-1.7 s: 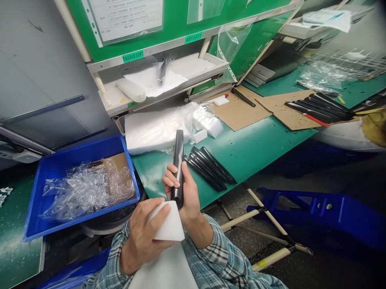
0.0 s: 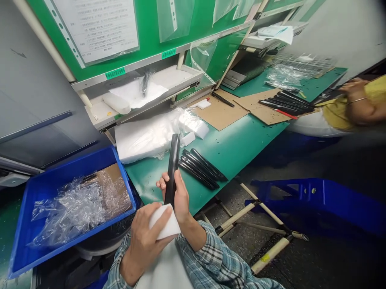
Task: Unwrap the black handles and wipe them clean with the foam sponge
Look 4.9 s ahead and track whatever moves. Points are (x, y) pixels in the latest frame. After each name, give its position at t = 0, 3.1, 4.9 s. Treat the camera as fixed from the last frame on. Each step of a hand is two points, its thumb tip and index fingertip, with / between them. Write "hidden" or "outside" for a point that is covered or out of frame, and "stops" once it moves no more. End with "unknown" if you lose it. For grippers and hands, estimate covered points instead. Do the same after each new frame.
white foam sponge: (165, 222) (71, 212) (97, 211)
glossy black handle: (86, 178) (77, 190) (179, 167)
clear plastic sleeve: (86, 178) (78, 189) (115, 199)
left hand: (172, 232)/(169, 211) (74, 203)/(71, 195) (108, 203)/(109, 205)
right hand: (179, 167)/(171, 179) (153, 180)/(151, 181) (198, 150)/(186, 150)

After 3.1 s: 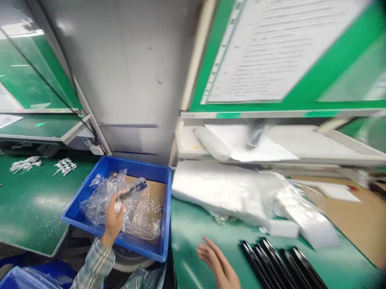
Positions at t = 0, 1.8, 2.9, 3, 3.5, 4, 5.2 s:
white foam sponge: (118, 206) (132, 220) outside outside outside outside outside
glossy black handle: (131, 191) outside outside (270, 287) (258, 277) (274, 286) outside
clear plastic sleeve: (133, 190) (154, 226) hidden hidden hidden hidden hidden
left hand: (124, 200)/(124, 190) (144, 221)/(142, 223) outside outside/(212, 285) outside/(197, 286) outside outside
right hand: (211, 250)/(200, 240) outside/(309, 268) (285, 269)/(253, 244) (278, 269)/(254, 247) (258, 250)/(251, 249) (275, 260)/(258, 263) (306, 286)/(270, 284)

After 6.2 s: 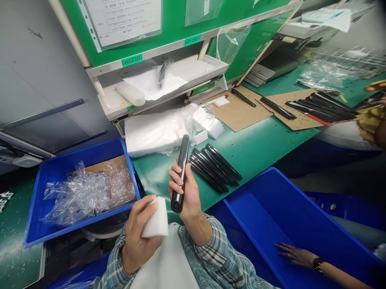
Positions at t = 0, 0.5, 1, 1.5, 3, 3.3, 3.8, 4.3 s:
white foam sponge: (156, 218) (172, 218) (167, 234) (176, 228) (164, 219) (166, 223) (163, 221) (169, 218)
glossy black handle: (180, 173) (188, 169) (196, 167) (198, 164) (177, 170) (184, 167) (182, 170) (188, 167)
left hand: (161, 223)/(158, 200) (170, 219)/(178, 205) (171, 232)/(177, 216) (176, 229)/(183, 211) (160, 217)/(173, 204) (164, 219)/(174, 206) (173, 243)/(162, 202) (167, 217)/(177, 206)
right hand: (185, 162)/(181, 162) (195, 159)/(189, 164) (206, 156)/(197, 159) (209, 158)/(197, 168) (184, 158)/(178, 171) (188, 158)/(181, 170) (187, 160)/(184, 156) (195, 158)/(187, 170)

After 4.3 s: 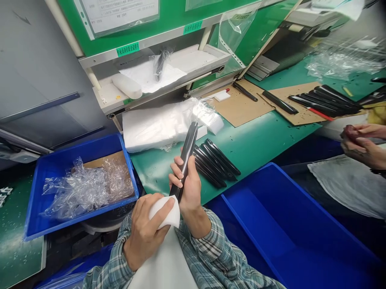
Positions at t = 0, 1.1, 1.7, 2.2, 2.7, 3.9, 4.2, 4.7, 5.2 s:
white foam sponge: (165, 212) (164, 219) (161, 221) (164, 223) (166, 212) (165, 217) (164, 216) (163, 217) (159, 217)
glossy black handle: (185, 161) (183, 164) (177, 169) (189, 162) (192, 161) (179, 166) (183, 161) (177, 162) (180, 167)
left hand: (163, 210)/(174, 200) (164, 216)/(173, 203) (171, 237)/(166, 200) (166, 226)/(175, 209) (170, 215)/(177, 199) (165, 223)/(172, 205) (163, 221)/(172, 203) (163, 225)/(171, 205) (163, 223)/(158, 198)
right hand: (191, 151)/(184, 164) (187, 153)/(182, 166) (181, 156)/(180, 157) (198, 150)/(189, 160) (201, 153)/(189, 165) (183, 153)/(179, 167) (185, 153)/(179, 165) (185, 153)/(179, 166) (184, 154)/(181, 151)

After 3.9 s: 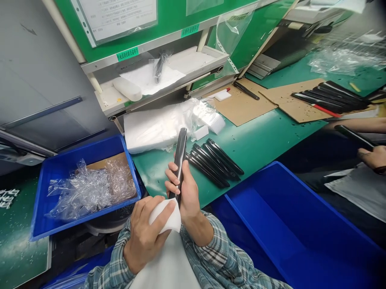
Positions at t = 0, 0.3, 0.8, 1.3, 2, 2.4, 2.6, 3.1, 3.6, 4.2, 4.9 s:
white foam sponge: (166, 216) (165, 214) (163, 216) (159, 216) (175, 230) (165, 213) (167, 209) (162, 222) (169, 215) (161, 211) (154, 204)
glossy black handle: (178, 165) (182, 160) (176, 161) (180, 167) (197, 155) (183, 164) (189, 158) (184, 164) (187, 159) (186, 163) (186, 163)
left hand: (166, 221)/(172, 204) (164, 219)/(172, 202) (164, 223)/(171, 204) (164, 222)/(159, 197) (175, 232)/(183, 211) (169, 215)/(171, 197) (170, 212)/(174, 194) (164, 220)/(168, 205) (171, 215)/(179, 200) (163, 215)/(166, 198) (147, 196)/(157, 183)
right hand: (182, 153)/(179, 166) (184, 152)/(178, 165) (184, 152)/(179, 166) (184, 153)/(180, 151) (205, 146)/(196, 154) (188, 149)/(184, 152) (195, 149)/(186, 162) (191, 151)/(187, 155) (194, 150)/(188, 160) (189, 155)/(184, 147) (188, 159)/(183, 147)

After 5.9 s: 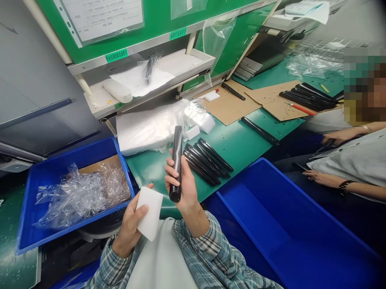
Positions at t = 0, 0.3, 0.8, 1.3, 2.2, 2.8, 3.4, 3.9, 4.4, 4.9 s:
white foam sponge: (149, 213) (152, 207) (163, 210) (161, 213) (156, 211) (157, 219) (152, 220) (160, 216) (152, 220) (164, 221)
glossy black handle: (176, 164) (174, 165) (182, 163) (177, 160) (168, 162) (165, 168) (171, 165) (178, 160) (170, 163) (182, 160)
left hand: (147, 201)/(152, 190) (154, 211)/(154, 194) (166, 217)/(172, 198) (161, 219)/(170, 202) (158, 222)/(164, 201) (163, 225)/(158, 202) (155, 237)/(155, 205) (164, 225)/(168, 201) (159, 234)/(154, 203) (164, 233)/(171, 204)
right hand: (180, 153)/(174, 151) (178, 154)/(175, 156) (184, 154)/(181, 167) (180, 154)/(176, 165) (172, 157)/(168, 169) (169, 154)/(166, 161) (177, 151)/(173, 158) (182, 155)/(173, 169) (175, 150)/(171, 153) (188, 157)/(176, 170)

